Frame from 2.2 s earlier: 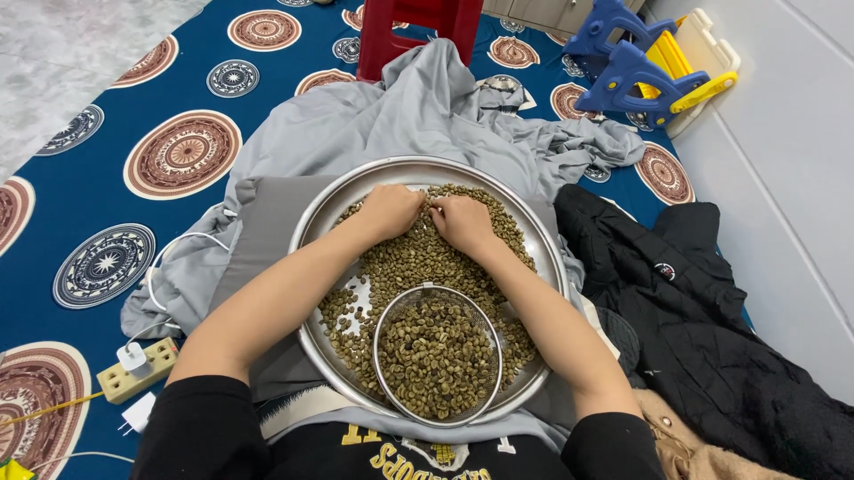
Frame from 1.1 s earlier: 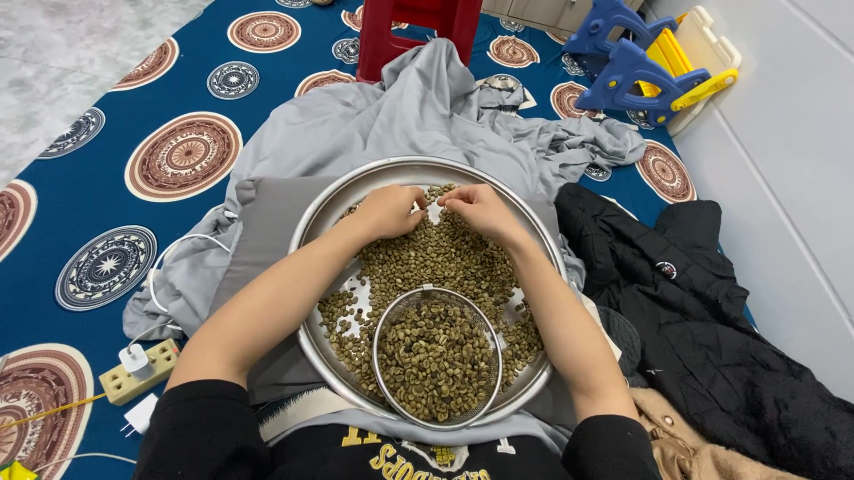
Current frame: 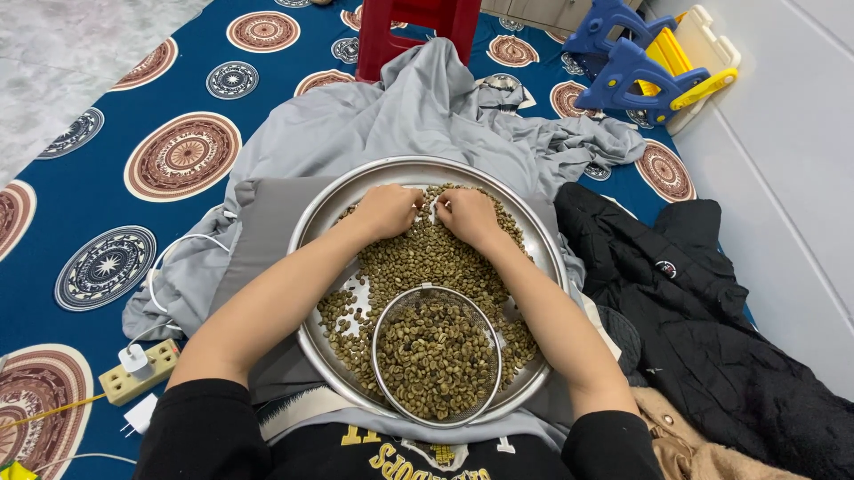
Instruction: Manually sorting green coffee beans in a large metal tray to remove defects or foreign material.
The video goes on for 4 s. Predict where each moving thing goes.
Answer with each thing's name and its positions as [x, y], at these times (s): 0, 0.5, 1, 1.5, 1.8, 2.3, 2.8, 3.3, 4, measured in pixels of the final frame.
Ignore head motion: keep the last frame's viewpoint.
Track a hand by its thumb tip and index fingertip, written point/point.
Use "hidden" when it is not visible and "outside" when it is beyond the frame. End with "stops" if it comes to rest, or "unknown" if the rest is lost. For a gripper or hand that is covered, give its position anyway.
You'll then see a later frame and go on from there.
left hand: [410, 210]/[415, 205] [411, 205]/[413, 205] [413, 207]/[412, 204] [415, 209]/[417, 203] [415, 203]/[414, 202] [408, 185]/[408, 194] [423, 205]/[429, 204] [418, 211]/[417, 210] [402, 178]/[400, 179]
right hand: [441, 203]/[442, 205] [439, 204]/[433, 202] [467, 187]/[464, 190] [462, 229]/[480, 233] [438, 216]/[447, 218] [466, 190]/[454, 191] [441, 211]/[438, 209] [432, 211]/[430, 211] [478, 200]/[480, 202]

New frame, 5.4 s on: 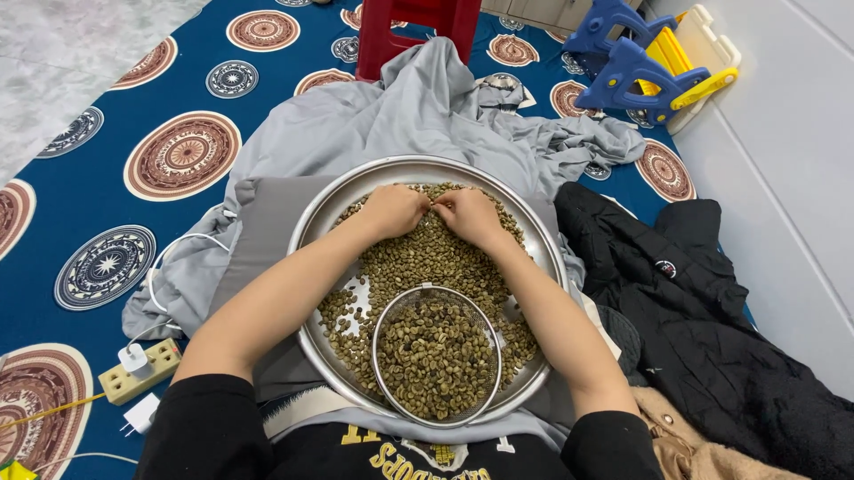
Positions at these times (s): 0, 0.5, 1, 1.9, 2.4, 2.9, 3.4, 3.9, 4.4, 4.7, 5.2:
left hand: [417, 209]/[421, 210] [424, 203]/[418, 205] [415, 196]/[414, 197] [414, 176]/[410, 185] [410, 202]/[412, 204] [409, 204]/[408, 203] [412, 210]/[409, 208] [401, 178]/[400, 178] [410, 215]/[412, 216] [408, 215]/[407, 213] [404, 165]/[404, 176]
right hand: [441, 206]/[436, 204] [434, 207]/[437, 206] [443, 201]/[432, 198] [453, 179]/[452, 185] [433, 204]/[425, 198] [427, 208]/[426, 207] [426, 217]/[427, 216] [441, 203]/[440, 201] [437, 206]/[430, 203] [434, 205]/[416, 192] [428, 205]/[429, 203]

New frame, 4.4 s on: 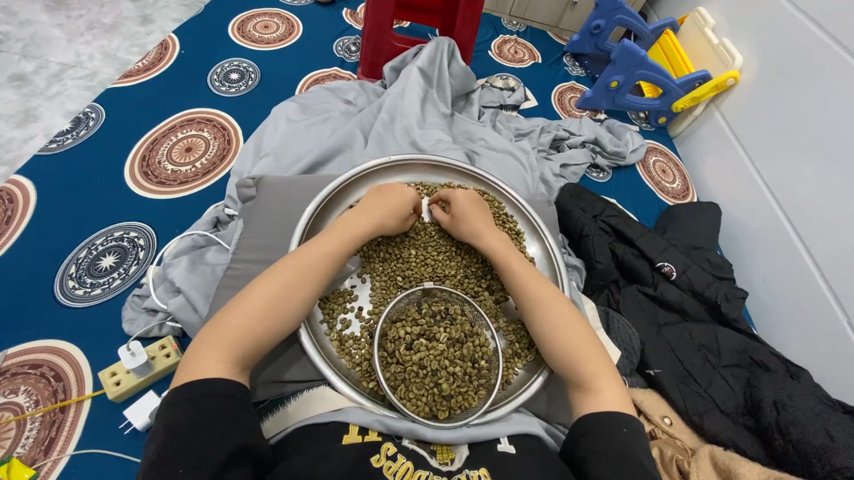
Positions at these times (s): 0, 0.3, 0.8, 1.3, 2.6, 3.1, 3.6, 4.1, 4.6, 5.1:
left hand: [411, 216]/[413, 216] [408, 216]/[408, 213] [405, 165]/[405, 176] [406, 173]/[400, 182] [415, 202]/[414, 200] [409, 174]/[407, 179] [413, 200]/[421, 203] [420, 202]/[421, 195] [427, 200]/[423, 200] [413, 187]/[416, 203]
right hand: [438, 206]/[431, 203] [435, 206]/[418, 192] [429, 205]/[430, 203] [477, 181]/[467, 184] [435, 202]/[433, 200] [449, 201]/[439, 198] [436, 205]/[431, 207] [442, 194]/[439, 195] [437, 202]/[438, 201] [451, 211]/[446, 205]

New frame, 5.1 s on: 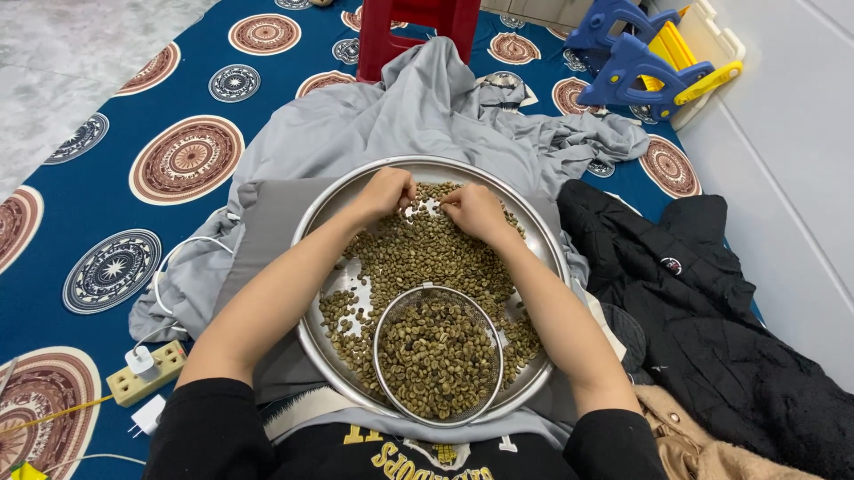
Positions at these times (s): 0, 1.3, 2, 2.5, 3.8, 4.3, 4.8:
left hand: [410, 185]/[413, 201] [420, 195]/[427, 196] [414, 196]/[413, 197] [420, 183]/[418, 184] [407, 199]/[408, 193] [405, 195]/[405, 195] [404, 171]/[407, 176]
right hand: [449, 208]/[443, 202] [447, 206]/[438, 200] [443, 202]/[446, 206] [462, 184]/[456, 178] [431, 200]/[430, 200] [433, 193]/[431, 191] [460, 180]/[452, 176]

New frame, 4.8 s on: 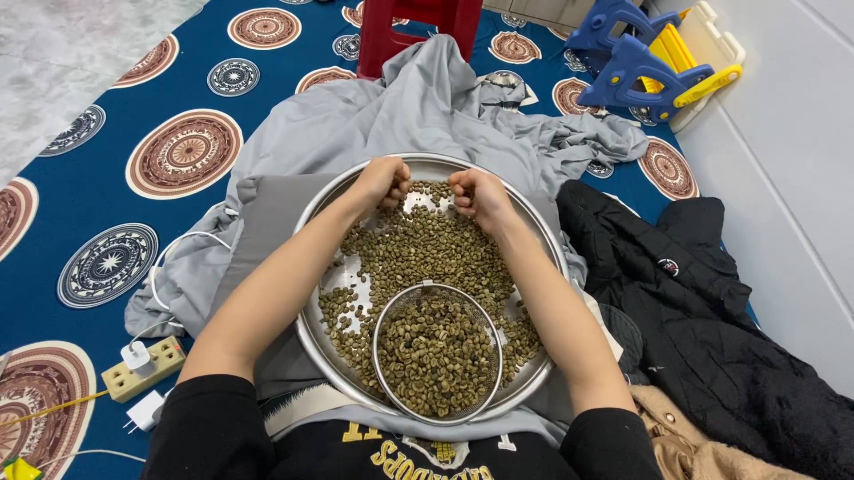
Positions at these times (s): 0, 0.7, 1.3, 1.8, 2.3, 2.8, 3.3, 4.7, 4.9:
left hand: [405, 171]/[409, 176] [409, 191]/[413, 196] [407, 176]/[409, 185] [414, 195]/[416, 196] [419, 183]/[416, 185] [416, 185]/[423, 195] [419, 196]/[433, 190] [421, 181]/[426, 190] [420, 182]/[424, 192]
right hand: [461, 180]/[453, 176] [434, 199]/[431, 198] [463, 170]/[470, 176] [443, 194]/[433, 194] [448, 177]/[447, 177] [439, 200]/[436, 193] [441, 200]/[437, 198] [452, 201]/[451, 215] [445, 204]/[450, 210]

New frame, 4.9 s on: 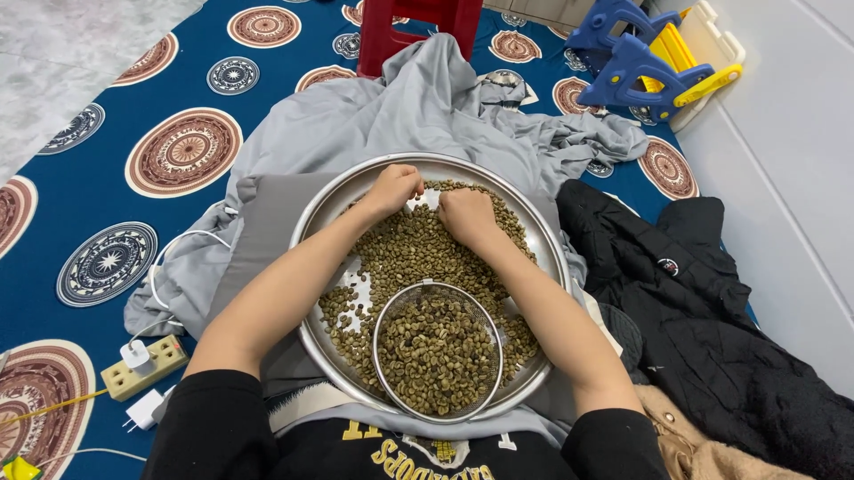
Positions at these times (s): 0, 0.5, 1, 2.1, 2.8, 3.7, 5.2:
left hand: [419, 183]/[424, 193] [422, 180]/[425, 182] [415, 197]/[434, 184] [417, 199]/[420, 195] [416, 183]/[413, 182] [407, 159]/[406, 169] [432, 402]/[497, 393]
right hand: [444, 205]/[450, 211] [469, 168]/[473, 173] [469, 179]/[455, 177] [451, 197]/[446, 193] [455, 193]/[442, 187] [454, 191]/[451, 188] [467, 349]/[427, 331]

